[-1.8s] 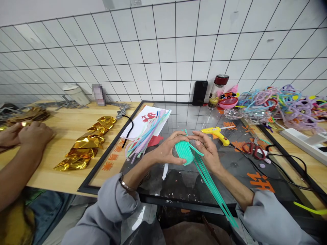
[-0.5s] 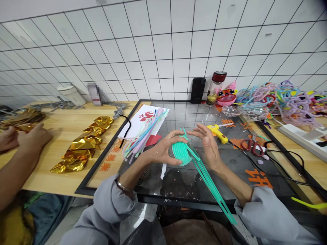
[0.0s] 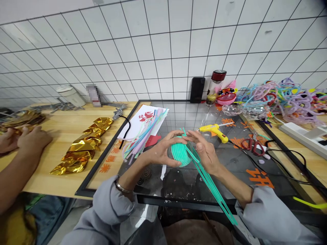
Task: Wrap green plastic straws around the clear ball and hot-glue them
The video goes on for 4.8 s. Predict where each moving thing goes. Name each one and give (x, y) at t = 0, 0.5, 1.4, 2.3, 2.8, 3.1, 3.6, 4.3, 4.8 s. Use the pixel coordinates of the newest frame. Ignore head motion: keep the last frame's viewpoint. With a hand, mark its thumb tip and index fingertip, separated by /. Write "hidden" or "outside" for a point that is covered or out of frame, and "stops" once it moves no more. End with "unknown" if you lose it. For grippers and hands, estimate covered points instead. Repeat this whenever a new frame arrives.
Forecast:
left hand: (182, 167)/(188, 146) (182, 167)/(188, 146) (183, 167)/(189, 145) (183, 167)/(188, 136) (183, 167)/(187, 141) (182, 165)/(187, 143) (182, 163)/(190, 142) (188, 168)/(191, 141) (189, 167)/(191, 143)
right hand: (199, 144)/(189, 130) (198, 137)/(198, 145) (194, 140)/(181, 138) (184, 147)/(183, 140) (184, 147)/(186, 133) (184, 147)/(186, 133) (185, 146)/(187, 133) (178, 173)/(167, 162) (183, 165)/(176, 157)

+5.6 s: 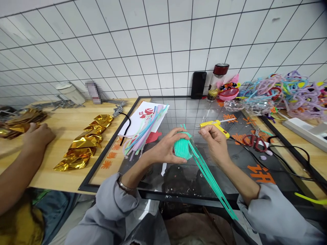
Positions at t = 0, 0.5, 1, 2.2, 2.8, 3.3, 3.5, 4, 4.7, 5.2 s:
clear ball wrapped in green straws: (183, 148) (183, 147) (183, 147) (180, 140) (180, 139) (173, 132) (174, 133) (180, 136) (184, 138) (184, 140)
left hand: (188, 165)/(190, 141) (186, 159)/(186, 136) (186, 160)/(188, 132) (179, 147)/(178, 128) (183, 143)/(178, 127) (174, 132)/(168, 120) (175, 133)/(169, 121) (180, 140)/(173, 124) (187, 159)/(177, 126) (185, 162)/(176, 129)
right hand: (201, 129)/(204, 135) (200, 131)/(197, 137) (199, 133)/(195, 138) (209, 129)/(210, 143) (192, 144)/(184, 143) (197, 145)/(196, 151) (195, 141)/(198, 144) (185, 139)/(193, 123) (189, 144)/(197, 122) (195, 139)/(195, 123)

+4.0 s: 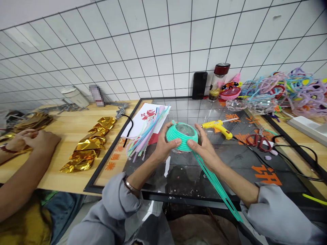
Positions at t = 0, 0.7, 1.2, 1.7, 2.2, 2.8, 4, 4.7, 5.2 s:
clear ball wrapped in green straws: (182, 137) (186, 139) (186, 141) (188, 145) (195, 159) (188, 148) (186, 145) (184, 140) (181, 137)
left hand: (182, 141)/(175, 125) (189, 160)/(179, 128) (188, 163)/(178, 130) (188, 169)/(181, 134) (189, 186)/(195, 147) (184, 171)/(183, 134) (183, 166)/(180, 131) (183, 159)/(177, 127) (181, 155)/(175, 125)
right hand: (187, 140)/(195, 124) (191, 145)/(198, 122) (197, 140)/(197, 123) (201, 132)/(195, 127) (196, 140)/(192, 132) (204, 133)/(191, 129) (209, 139)/(193, 129) (208, 140)/(194, 128) (205, 147)/(195, 130)

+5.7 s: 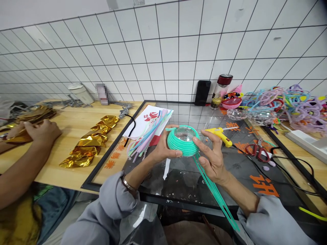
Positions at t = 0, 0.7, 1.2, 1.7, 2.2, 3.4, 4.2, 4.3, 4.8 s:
clear ball wrapped in green straws: (183, 141) (185, 142) (187, 145) (188, 148) (189, 150) (184, 140) (191, 156) (191, 156) (186, 154)
left hand: (182, 156)/(177, 129) (187, 158)/(180, 130) (190, 163)/(185, 134) (192, 165)/(187, 137) (194, 170)/(189, 138) (186, 159)/(176, 129) (186, 179)/(190, 144) (187, 181)/(191, 146) (184, 170)/(189, 142)
right hand: (201, 158)/(195, 138) (194, 163)/(188, 144) (190, 166)/(183, 149) (187, 168)/(181, 152) (187, 166)/(182, 148) (197, 164)/(194, 142) (209, 144)/(194, 140) (209, 144)/(193, 141) (225, 128)/(220, 137)

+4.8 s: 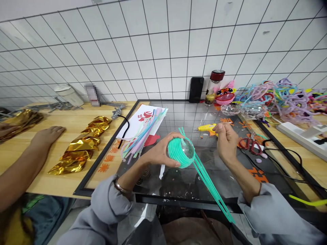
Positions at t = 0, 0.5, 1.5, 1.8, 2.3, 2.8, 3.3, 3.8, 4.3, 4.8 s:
yellow hot glue gun: (212, 128) (212, 128) (212, 128) (212, 128) (212, 128) (212, 128) (208, 125) (204, 128) stops
left hand: (180, 169)/(184, 140) (180, 167)/(186, 142) (184, 172)/(191, 139) (184, 172)/(191, 144) (181, 167)/(187, 144) (180, 163)/(183, 139) (179, 160)/(180, 136) stops
right hand: (218, 124)/(214, 133) (191, 148)/(188, 140) (190, 147)/(189, 148) (190, 146)/(189, 147) (197, 138)/(196, 134) (208, 132)/(216, 131) (208, 131)/(213, 126) (203, 135)/(208, 129) stops

